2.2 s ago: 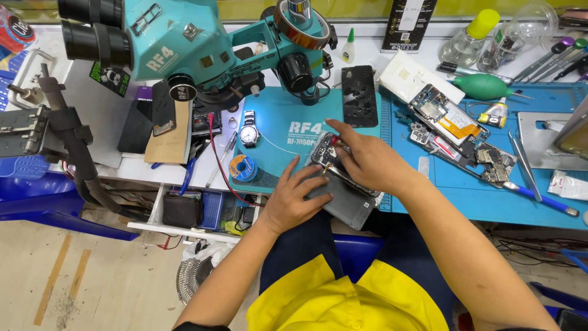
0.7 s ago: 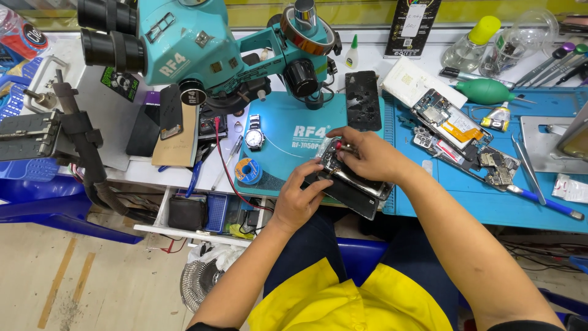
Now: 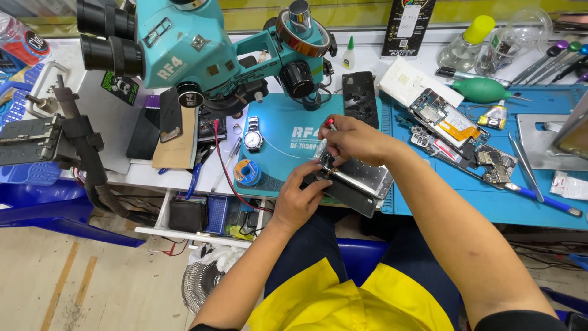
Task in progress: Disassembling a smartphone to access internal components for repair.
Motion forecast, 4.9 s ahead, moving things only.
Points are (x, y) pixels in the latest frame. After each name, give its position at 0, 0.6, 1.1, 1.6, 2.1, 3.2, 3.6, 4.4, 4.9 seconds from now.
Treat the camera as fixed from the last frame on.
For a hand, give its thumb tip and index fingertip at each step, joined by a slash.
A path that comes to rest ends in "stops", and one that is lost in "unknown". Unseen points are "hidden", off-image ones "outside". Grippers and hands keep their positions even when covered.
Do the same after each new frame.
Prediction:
red-capped precision screwdriver: (329, 140) (324, 144) (332, 139) (320, 146) (367, 125) (393, 183) (391, 180) (386, 178) (431, 146)
dark purple phone back housing: (345, 194) (345, 194) (346, 195) (344, 194) (346, 199) (303, 129) (303, 129) (305, 129) (300, 124)
clear bubble wrap sleeve: (321, 153) (321, 153) (321, 153) (321, 153) (321, 153) (321, 153) (321, 153) (352, 180) (359, 181)
left hand: (322, 182)/(330, 182) (323, 183)/(330, 182) (324, 183)/(330, 182) (321, 182)/(329, 180) (324, 189)/(329, 190) (327, 185)/(322, 184) (335, 188)/(331, 189) (311, 140)/(303, 123) (348, 194)/(347, 140)
right hand: (323, 131)/(319, 139) (313, 139)/(312, 147) (322, 132)/(320, 137) (309, 144)/(309, 148) (354, 120)/(350, 126) (390, 185)/(387, 182) (386, 185)/(385, 173) (378, 201)/(379, 168) (433, 149)/(429, 131)

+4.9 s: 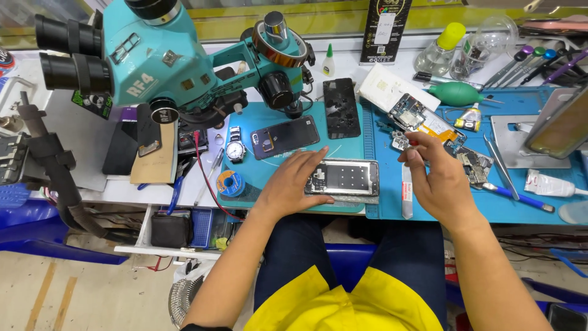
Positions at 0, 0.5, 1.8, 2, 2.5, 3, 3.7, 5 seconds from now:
red-capped precision screwdriver: (410, 152) (379, 162) (366, 158) (364, 155) (354, 167) (365, 155) (367, 158) (409, 139)
opened smartphone frame with exposed internals: (342, 177) (328, 176) (327, 174) (327, 173) (317, 171) (327, 168) (324, 177) (324, 177)
clear bubble wrap sleeve: (342, 188) (330, 189) (325, 186) stops
left hand: (333, 202)/(329, 148) (329, 201)/(329, 146) (328, 197)/(328, 154) (327, 194)/(327, 156) (339, 186)/(340, 149) (348, 188)/(348, 149) (342, 176)/(342, 174) (307, 137)/(307, 134)
right hand: (412, 154)/(408, 137) (382, 160)/(379, 151) (362, 155)/(365, 149) (361, 153)/(368, 147) (345, 162)/(361, 166) (359, 157)/(367, 155) (357, 167)/(367, 153) (415, 153)/(402, 146)

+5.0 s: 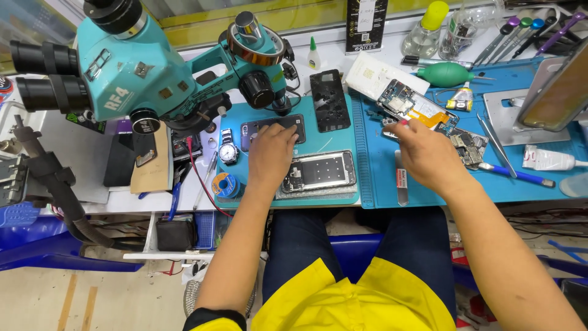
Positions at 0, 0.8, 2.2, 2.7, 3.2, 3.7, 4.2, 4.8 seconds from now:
red-capped precision screwdriver: (397, 126) (380, 137) (334, 120) (370, 130) (355, 148) (369, 149) (359, 153) (332, 165)
left hand: (293, 134)/(294, 130) (268, 160)/(267, 147) (298, 200)/(277, 156) (313, 198)/(297, 152) (315, 197)/(296, 148) (201, 169)/(125, 164) (199, 183)/(136, 158) (320, 199)/(290, 139)
right hand: (403, 140)/(390, 134) (380, 153)/(388, 155) (329, 135)/(331, 133) (372, 145)/(355, 135) (348, 153)/(344, 128) (369, 149)/(369, 116) (359, 152)/(357, 134) (329, 164)/(329, 160)

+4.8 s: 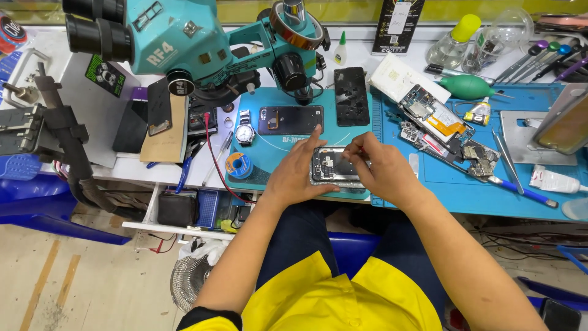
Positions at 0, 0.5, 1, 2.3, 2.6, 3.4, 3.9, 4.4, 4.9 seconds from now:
red-capped precision screwdriver: (355, 158) (344, 164) (337, 164) (333, 160) (340, 155) (347, 144) (340, 144) (310, 144) (323, 141)
left hand: (337, 190)/(318, 126) (332, 186)/(315, 125) (332, 186)/(314, 125) (330, 184)/(325, 144) (331, 179)/(325, 157) (328, 180)/(317, 127) (324, 187)/(315, 127) (323, 184)/(313, 134) (305, 153)/(315, 139)
right hand: (352, 156)/(353, 152) (340, 164)/(341, 162) (334, 167)/(335, 164) (324, 169)/(329, 158) (334, 160)/(339, 152) (341, 145)/(346, 141) (336, 147)/(340, 142) (316, 151)/(313, 140) (326, 149)/(322, 137)

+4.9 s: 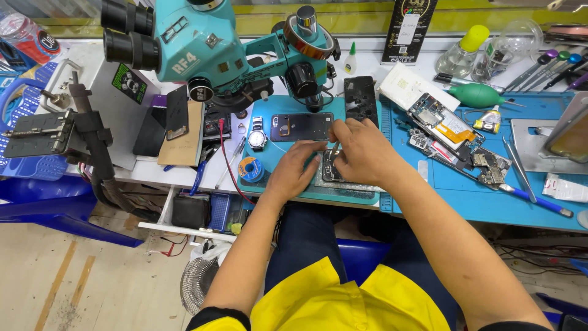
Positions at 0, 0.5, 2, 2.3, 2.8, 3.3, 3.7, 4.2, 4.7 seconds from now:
red-capped precision screwdriver: (335, 146) (347, 141) (325, 141) (329, 141) (331, 138) (337, 137) stops
left hand: (318, 158)/(327, 144) (326, 160)/(328, 153) (330, 188)/(317, 152) (328, 187)/(314, 152) (328, 188)/(313, 152) (322, 155)/(319, 144) (320, 150)/(325, 147) stops
right hand: (338, 153)/(334, 142) (344, 145)/(351, 135) (326, 145)/(328, 139) (334, 144)/(330, 134) (330, 142)/(332, 132) (341, 136)/(347, 127) (341, 140)/(345, 131) (341, 140)/(345, 131) (336, 143)/(339, 133)

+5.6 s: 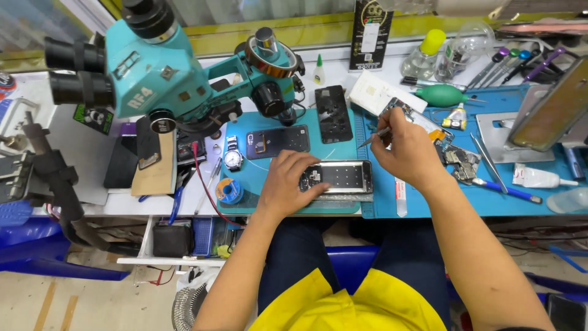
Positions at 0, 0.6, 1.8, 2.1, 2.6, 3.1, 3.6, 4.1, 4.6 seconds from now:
red-capped precision screwdriver: (375, 137) (364, 147) (350, 146) (350, 146) (350, 145) (346, 150) (348, 148) (355, 146) (367, 144)
opened smartphone frame with exposed internals: (336, 177) (320, 177) stops
left hand: (330, 184)/(319, 162) (326, 196)/(319, 160) (345, 193)/(338, 164) (345, 193)/(337, 165) (344, 194)/(336, 165) (345, 194)/(336, 165) (335, 171)/(334, 163) (339, 164)/(337, 160) (297, 141)/(297, 138)
right hand: (377, 140)/(382, 130) (362, 152)/(369, 141) (345, 141)/(354, 137) (342, 148)/(353, 138) (345, 142)/(353, 139) (345, 153)/(347, 148) (347, 147)/(353, 140) (353, 145)/(360, 136) (365, 146)/(370, 139)

